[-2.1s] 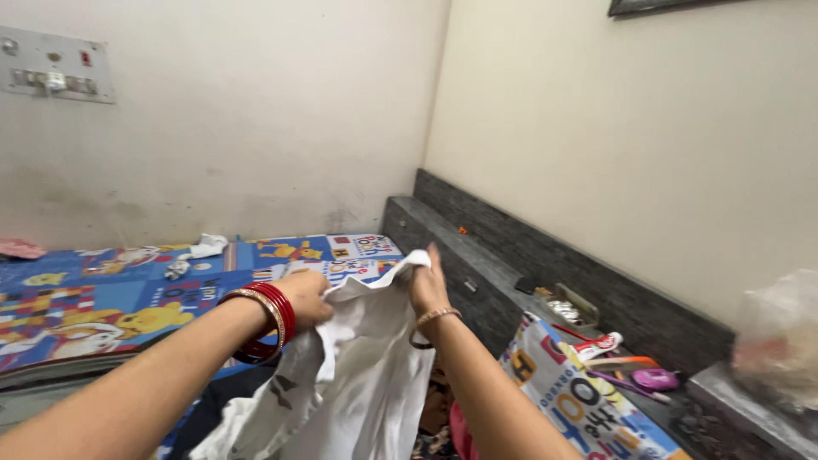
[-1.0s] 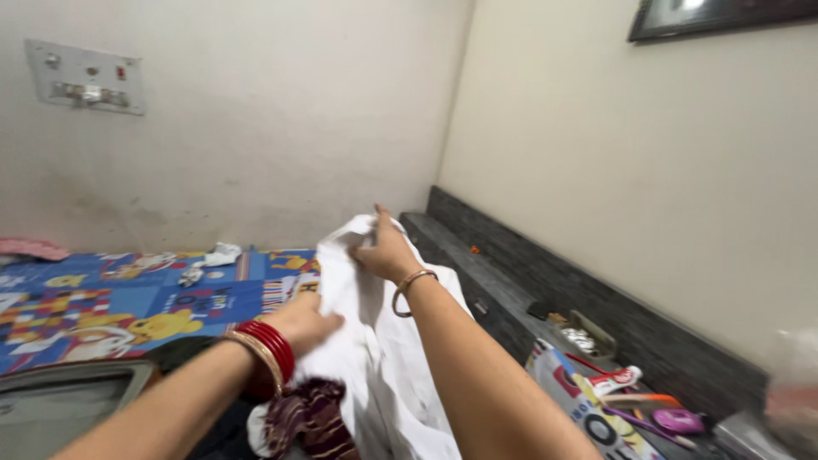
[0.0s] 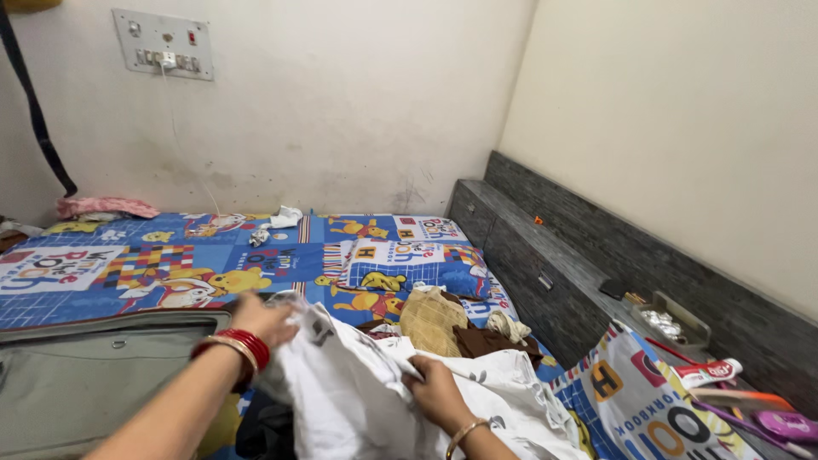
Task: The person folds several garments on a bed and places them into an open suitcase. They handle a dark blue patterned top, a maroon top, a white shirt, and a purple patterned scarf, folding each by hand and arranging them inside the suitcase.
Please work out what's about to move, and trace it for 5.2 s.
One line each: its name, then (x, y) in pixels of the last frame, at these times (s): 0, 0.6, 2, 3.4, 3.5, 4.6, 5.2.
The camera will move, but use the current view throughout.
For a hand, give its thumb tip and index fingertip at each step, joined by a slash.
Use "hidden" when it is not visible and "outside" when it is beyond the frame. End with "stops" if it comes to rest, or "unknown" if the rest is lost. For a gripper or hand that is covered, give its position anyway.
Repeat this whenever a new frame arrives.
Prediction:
white shirt with grey leaf print: (377, 396) (400, 397) (429, 397) (407, 394) (413, 410) (400, 400) (412, 398)
left hand: (292, 307)/(262, 293) (331, 367)/(336, 351) (392, 339)/(381, 306) (337, 333)/(349, 331) (339, 348)/(351, 344) (511, 359)/(500, 369) (511, 426)/(506, 386)
right hand: (400, 378)/(399, 370) (471, 406)/(462, 378) (516, 378)/(535, 340) (520, 422)/(514, 433) (524, 415)/(516, 424) (528, 439)/(527, 425) (608, 356)/(591, 363)

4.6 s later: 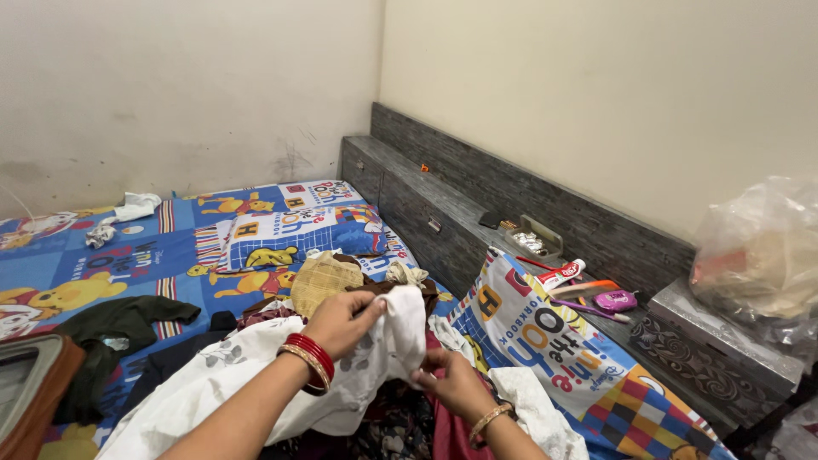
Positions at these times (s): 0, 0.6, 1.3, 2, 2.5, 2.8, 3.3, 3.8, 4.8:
white shirt with grey leaf print: (275, 371) (282, 366) (337, 368) (322, 351) (279, 396) (233, 379) (268, 401) (232, 311) (266, 222)
left hand: (379, 304)/(373, 317) (386, 366)/(379, 331) (375, 320)/(373, 312) (296, 331)/(294, 328) (281, 364)/(271, 330) (295, 398)/(282, 373) (277, 363)/(271, 363) (181, 237)/(184, 225) (174, 139)/(184, 127)
right hand: (410, 374)/(411, 362) (466, 283)/(454, 292) (389, 346)/(386, 310) (398, 317)/(396, 307) (324, 339)/(332, 329) (329, 334)/(331, 327) (327, 326)/(334, 325) (356, 330)/(348, 299) (407, 221)/(403, 188)

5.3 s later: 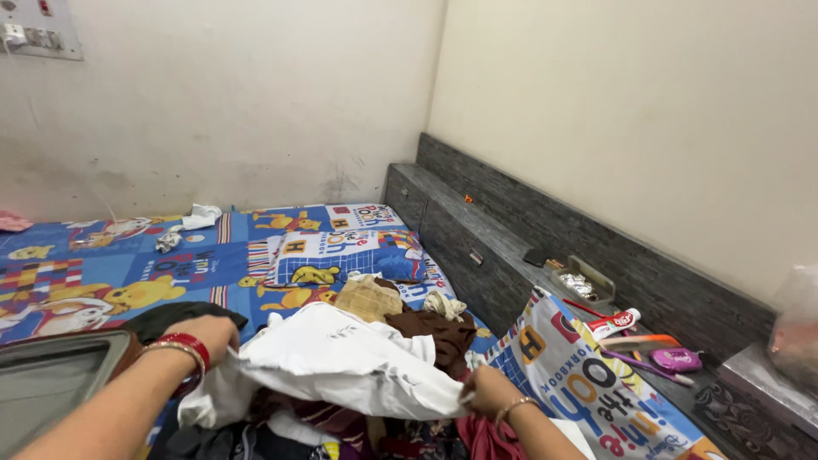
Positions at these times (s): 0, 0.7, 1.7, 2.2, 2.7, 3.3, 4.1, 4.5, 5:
white shirt with grey leaf print: (335, 364) (332, 438) outside outside (336, 425) (331, 397) (316, 417) (319, 425) (312, 423)
left hand: (218, 347)/(236, 346) outside/(241, 457) (332, 440)/(343, 424) (349, 439)/(358, 424) (338, 395)/(347, 382) (322, 387)/(320, 351) (316, 367)/(319, 344) (285, 372)/(276, 352) (260, 337)/(233, 333)
right hand: (470, 405)/(462, 398) outside outside outside (459, 416)/(460, 399) (387, 360)/(385, 351) (385, 375)/(382, 369) (407, 421)/(410, 432) (395, 399)/(407, 411)

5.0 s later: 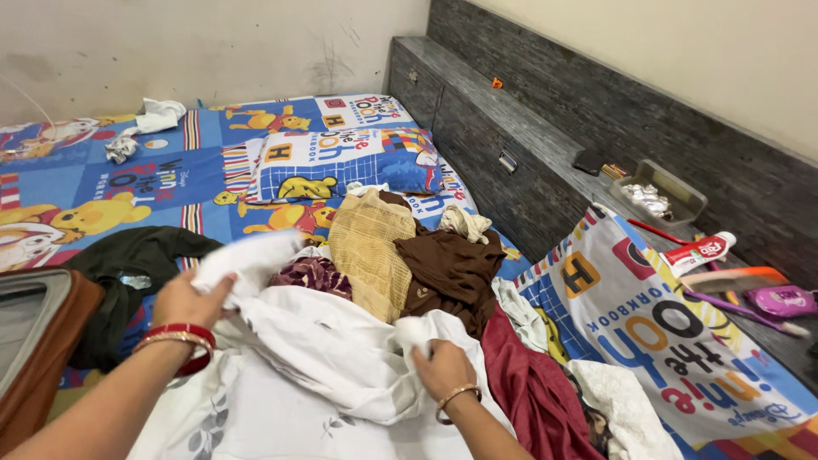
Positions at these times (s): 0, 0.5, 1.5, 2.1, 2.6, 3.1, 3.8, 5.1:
white shirt with grey leaf print: (313, 383) (315, 366) (329, 378) (350, 352) (339, 331) (334, 356) (311, 362) (326, 330)
left hand: (237, 281)/(203, 274) (285, 306)/(296, 270) (297, 375)/(296, 362) (289, 271)/(285, 268) (284, 252)/(277, 253) (292, 315)/(291, 303) (283, 278)/(278, 273) (236, 268)/(239, 263)
right hand: (415, 352)/(430, 364) (432, 362)/(427, 326) (449, 385)/(469, 368) (502, 304)/(497, 289) (486, 374)/(470, 377) (439, 343)/(457, 334) (407, 321)/(413, 322) (393, 270)/(402, 264)

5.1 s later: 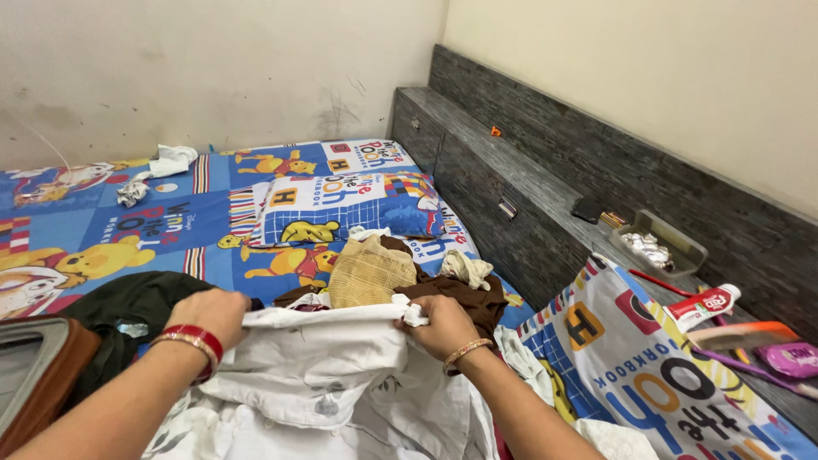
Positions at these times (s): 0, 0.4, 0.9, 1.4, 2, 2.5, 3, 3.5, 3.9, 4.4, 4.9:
white shirt with grey leaf print: (326, 390) (330, 364) (356, 373) (335, 387) (335, 404) (344, 401) (343, 386) (347, 380) (356, 373) (327, 426) outside
left hand: (236, 323)/(240, 317) (246, 256)/(241, 238) (351, 369)/(357, 333) (302, 384)/(316, 370) (268, 376)/(278, 368) (310, 411)/(315, 404) (376, 340)/(380, 336) (380, 328)/(384, 324) (395, 331)/(402, 324) (469, 396)/(472, 365) outside
right hand: (395, 325)/(404, 317) (430, 311)/(431, 293) (485, 288)/(502, 265) (425, 412)/(427, 406) (460, 428)/(461, 422) (492, 420)/(482, 411) (488, 333)/(506, 329) (482, 315)/(489, 319) (463, 306)/(464, 300) (475, 399)/(470, 384) outside

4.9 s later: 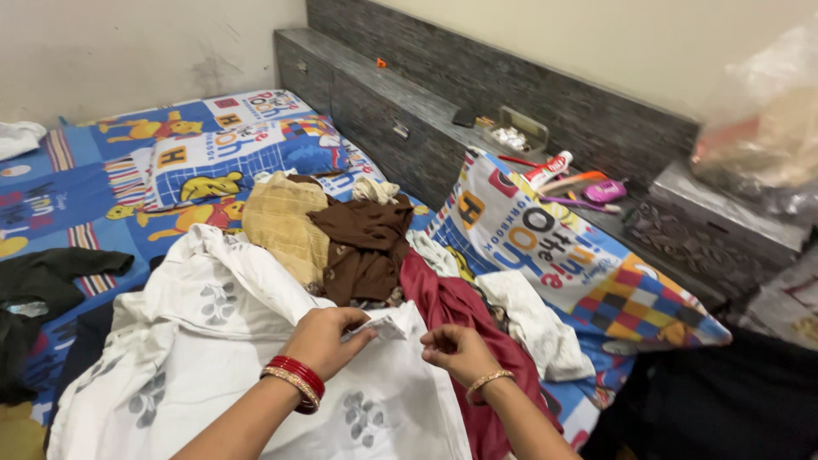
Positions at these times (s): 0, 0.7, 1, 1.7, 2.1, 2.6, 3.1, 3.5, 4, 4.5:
white shirt with grey leaf print: (249, 358) (256, 382) (225, 390) (203, 358) (237, 332) (281, 273) (301, 258) (305, 266) (303, 283) (290, 266)
left hand: (373, 333)/(366, 323) (382, 376)/(374, 365) (393, 363)/(387, 350) (375, 270)/(376, 267) (345, 246)/(346, 235) (234, 162)/(240, 143) (304, 170)/(305, 158) (323, 175)/(320, 172) (329, 172)/(330, 190) (320, 153)/(325, 165)
right hand: (424, 355)/(424, 344) (450, 439)/(462, 442) (441, 389)/(444, 376) (383, 281)/(398, 270) (366, 260)/(368, 256) (396, 292)/(409, 271) (358, 187)/(361, 162) (337, 165)/(346, 128) (340, 152)/(336, 144) (327, 120)/(332, 129)

